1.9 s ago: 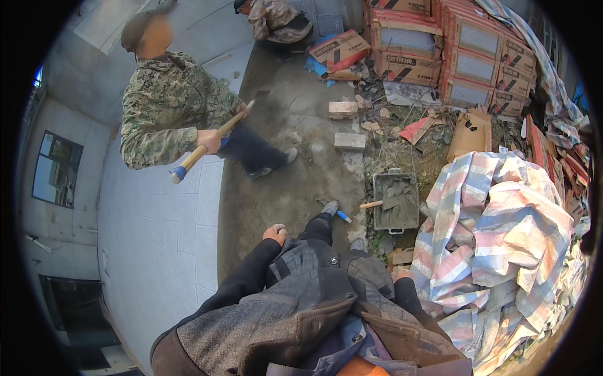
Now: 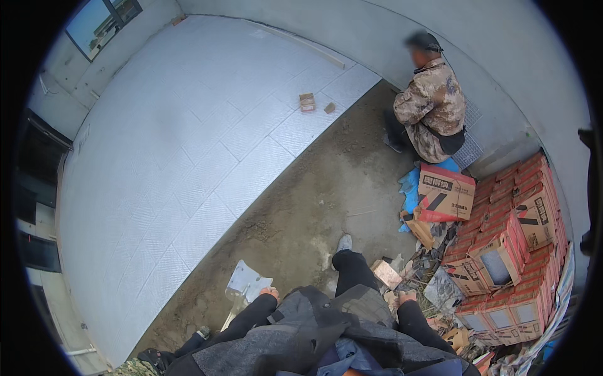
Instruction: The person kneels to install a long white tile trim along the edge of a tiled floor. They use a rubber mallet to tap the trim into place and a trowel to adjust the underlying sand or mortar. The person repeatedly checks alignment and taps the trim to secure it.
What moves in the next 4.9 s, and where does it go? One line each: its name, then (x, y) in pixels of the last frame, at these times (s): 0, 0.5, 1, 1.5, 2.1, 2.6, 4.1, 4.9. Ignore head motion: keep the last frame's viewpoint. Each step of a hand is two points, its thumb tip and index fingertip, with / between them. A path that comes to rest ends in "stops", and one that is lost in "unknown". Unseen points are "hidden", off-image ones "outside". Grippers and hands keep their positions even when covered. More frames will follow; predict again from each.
long pale straightedge bar: (303, 41) (303, 41) (303, 41) (303, 41) (328, 59) (325, 57) (352, 70) (353, 70)
left hand: (275, 290)/(277, 292) (294, 224)/(296, 228) (315, 138)/(312, 140) (303, 132)/(287, 123) stops
right hand: (399, 294)/(399, 297) (370, 150)/(371, 157) (363, 94)/(367, 99) (351, 71)/(356, 68) (347, 67)/(352, 65) (346, 66)/(348, 65) (379, 88)/(383, 86) (342, 82)/(344, 76)

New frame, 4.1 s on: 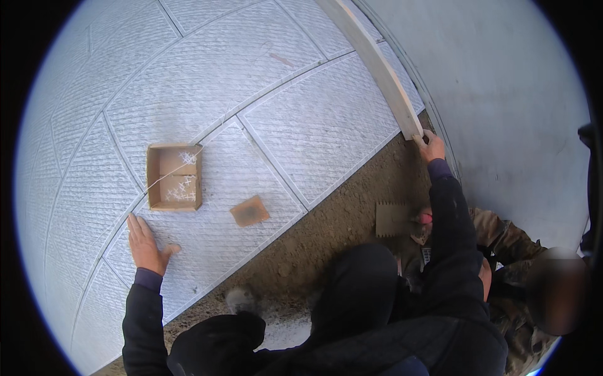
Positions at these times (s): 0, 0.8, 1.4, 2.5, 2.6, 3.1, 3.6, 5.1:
long pale straightedge bar: (369, 55) (372, 57) (372, 57) (364, 26) outside hidden outside hidden
right hand: (413, 135)/(421, 130) (327, 79)/(339, 65) (379, 143)/(387, 134) (415, 124)/(421, 125) (422, 145)/(416, 140) unknown

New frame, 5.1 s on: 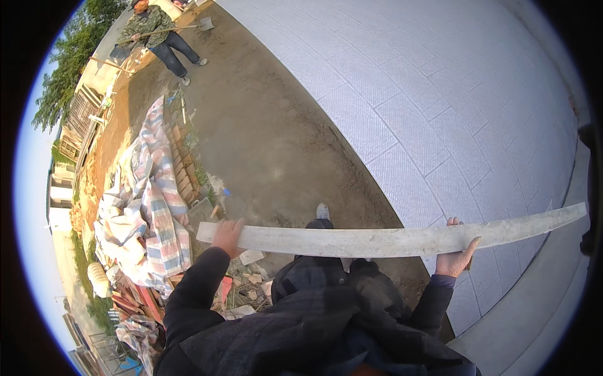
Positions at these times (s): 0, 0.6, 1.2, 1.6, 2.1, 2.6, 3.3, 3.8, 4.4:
long pale straightedge bar: (396, 243) (304, 111) (230, 42) (220, 18) (202, 10) (193, 7) (179, 10) (175, 7) outside
left hand: (244, 247)/(242, 221) (211, 172)/(205, 151) (178, 123)/(171, 115) (176, 75)/(172, 69) (167, 48)/(164, 43) (163, 41)/(163, 38) (149, 46)/(148, 49) (155, 24)/(154, 22) (161, 13)/(161, 13)
right hand: (479, 238)/(466, 223) (361, 58)/(358, 63) (245, 11)/(244, 15) outside outside outside (181, 5)/(181, 7) (174, 10)/(174, 12) (177, 4)/(177, 7)

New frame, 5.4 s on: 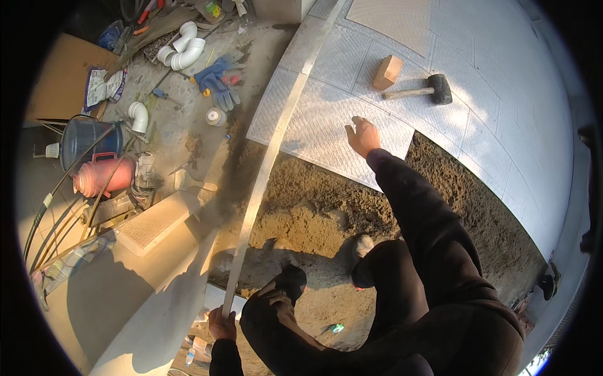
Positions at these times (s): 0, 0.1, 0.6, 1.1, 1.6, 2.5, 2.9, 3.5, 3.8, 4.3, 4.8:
long pale straightedge bar: (267, 167) (265, 159) (258, 145) (254, 153) (246, 158) (251, 148) (243, 165) (248, 151) (248, 146) (241, 170) (243, 167)
thin bent wire: hidden hidden (346, 70) (382, 118) (386, 129) stops
left hand: (233, 315)/(223, 307) (230, 305)/(220, 296) (223, 293)/(212, 288) (223, 292)/(214, 287) (226, 280)/(217, 279) (247, 205)/(231, 195) (242, 202)/(229, 193) (239, 213)/(229, 206) stops
right hand: (347, 126)/(353, 121) (356, 99)/(361, 93) (343, 57)/(345, 52) (405, 123)/(406, 124) (290, 149)/(289, 142) (295, 193)/(292, 188) (296, 219)/(293, 214) (295, 222)/(293, 218) (296, 222)/(296, 218) stops

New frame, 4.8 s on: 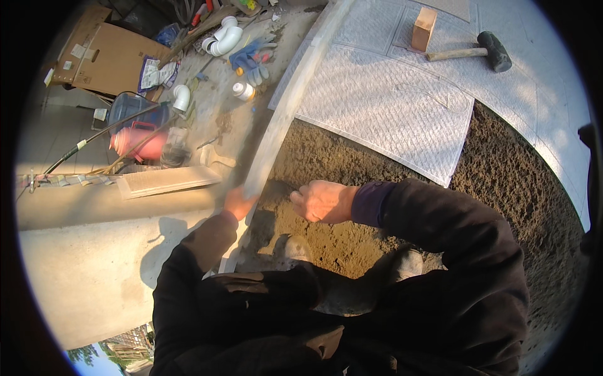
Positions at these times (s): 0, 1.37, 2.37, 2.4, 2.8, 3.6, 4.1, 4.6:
long pale straightedge bar: (269, 146) (277, 142) (275, 148) (275, 149) (283, 127) (256, 251) (247, 160) (242, 256)
left hand: (257, 196)/(252, 188) (264, 194)/(253, 186) (264, 193)/(253, 188) (263, 193)/(253, 188) (273, 166)/(261, 167) (249, 294)/(239, 287) (226, 233)/(203, 205) (232, 293)/(228, 292)
right hand: (312, 208)/(315, 203) (327, 209)/(319, 205) (337, 231)/(332, 227) (336, 230)/(331, 227) (334, 218)/(330, 215) (319, 56)/(316, 67) (228, 236)/(242, 216) (414, 83)/(426, 98)

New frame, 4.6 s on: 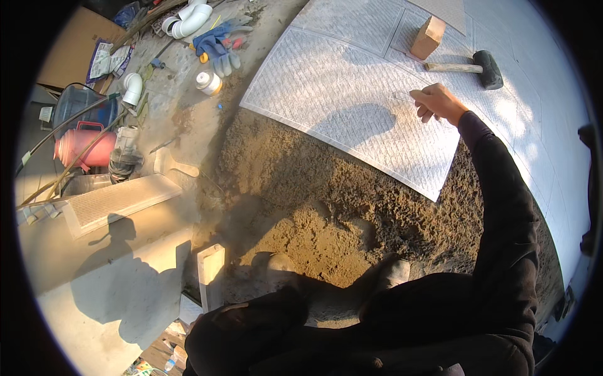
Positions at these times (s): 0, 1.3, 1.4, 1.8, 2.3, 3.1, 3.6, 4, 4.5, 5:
black rubber mallet with wooden handle: (475, 69) (465, 113) (416, 118) (356, 110) (355, 97) (352, 105) (349, 110) (349, 98) (342, 85) (313, 67)
left hand: (209, 315)/(204, 315) (342, 151)/(304, 115) (343, 153)/(306, 116) (346, 153)/(309, 117) (349, 150)/(308, 116) (346, 151)/(307, 117) (340, 156)/(312, 123) (338, 157)/(316, 118) (324, 140)/(280, 110) unknown
right hand: (413, 93)/(420, 108) (456, 144)/(445, 166) (414, 150)/(413, 174) (367, 141)/(379, 155) (369, 129)/(384, 143) (359, 134)/(373, 148) (354, 147)/(363, 150) (350, 128)/(365, 144) (351, 107)/(367, 126) (336, 100)/(353, 116)

